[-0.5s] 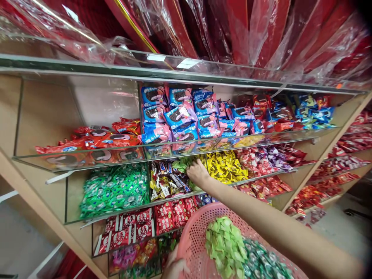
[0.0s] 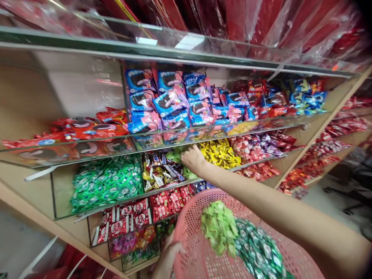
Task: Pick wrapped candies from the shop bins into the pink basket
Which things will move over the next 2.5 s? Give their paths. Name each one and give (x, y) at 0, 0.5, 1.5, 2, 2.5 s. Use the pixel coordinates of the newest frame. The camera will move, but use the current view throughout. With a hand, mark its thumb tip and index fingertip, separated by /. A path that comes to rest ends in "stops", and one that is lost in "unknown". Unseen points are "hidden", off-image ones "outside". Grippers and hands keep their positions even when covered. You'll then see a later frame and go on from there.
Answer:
pink plastic basket: (238, 246) (242, 261) hidden hidden (237, 246)
light green wrapped candy: (184, 157) (230, 207) hidden hidden hidden
light green wrapped candy: hidden hidden hidden (184, 156) (220, 182)
right hand: (184, 159)/(184, 161) (232, 209)/(236, 210) (188, 168)/(186, 165) (190, 165)/(184, 163) (222, 187)/(227, 188)

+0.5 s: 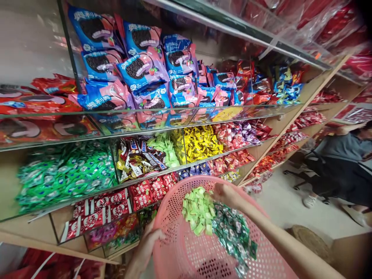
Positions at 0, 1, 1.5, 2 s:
pink plastic basket: (218, 240) hidden hidden (214, 227)
light green wrapped candy: hidden hidden (167, 144) (203, 170)
right hand: (212, 195)/(216, 196) (171, 157)/(168, 154) (172, 154)/(167, 151) (203, 175)/(208, 176)

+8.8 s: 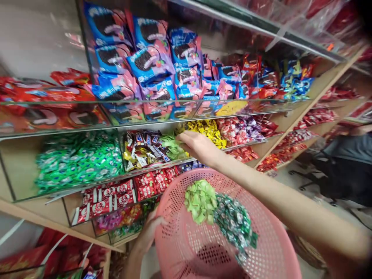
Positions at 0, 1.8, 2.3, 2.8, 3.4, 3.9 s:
pink plastic basket: (221, 232) (215, 222) (218, 226) (221, 229) stops
light green wrapped candy: hidden hidden (164, 140) (166, 147) (208, 188) (201, 186)
right hand: (184, 147)/(180, 147) (205, 172)/(209, 178) (171, 144)/(164, 142) (174, 150)/(165, 144) (213, 193)/(207, 189) (210, 194)/(204, 194)

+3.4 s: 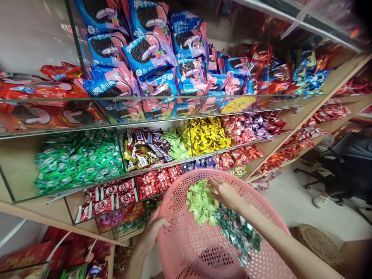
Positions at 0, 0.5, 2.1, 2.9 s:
right hand: (214, 192)/(209, 188) (212, 192)/(206, 193) (185, 151)/(186, 156) (172, 150)/(170, 148)

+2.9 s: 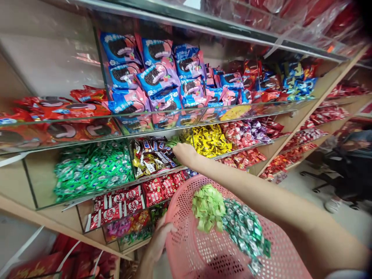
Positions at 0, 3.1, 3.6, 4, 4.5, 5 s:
pink plastic basket: (230, 236) (242, 275) (250, 246) (258, 243) (250, 239) (234, 222)
left hand: (173, 229)/(176, 207) (220, 191)/(219, 194) (233, 178)/(226, 182) (230, 179)/(223, 184) (223, 176)/(217, 178) (213, 176)/(207, 176)

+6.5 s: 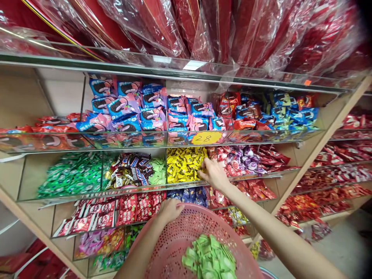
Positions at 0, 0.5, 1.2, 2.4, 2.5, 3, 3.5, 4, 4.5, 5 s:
pink plastic basket: (192, 252) (199, 272) (193, 274) (194, 256) (198, 263) (194, 274) (198, 261) (198, 255) outside (197, 270)
yellow wrapped candy: (201, 169) (213, 172) (179, 238) (178, 242) (178, 242) (178, 244) (178, 242) stops
yellow wrapped candy: hidden hidden hidden (199, 161) (202, 162) (184, 238) (185, 236) (185, 237) (186, 236) (185, 239)
yellow wrapped candy: hidden hidden hidden hidden hidden hidden hidden (187, 168) (181, 216) (187, 233)
right hand: (201, 169)/(203, 168) (209, 173)/(211, 172) (180, 242)/(180, 237) (198, 160)/(197, 162) (202, 162)/(200, 163) (190, 231)/(187, 236) (188, 181)/(186, 184) (185, 168)/(185, 171) (188, 211)/(187, 216) (190, 227)/(188, 230)

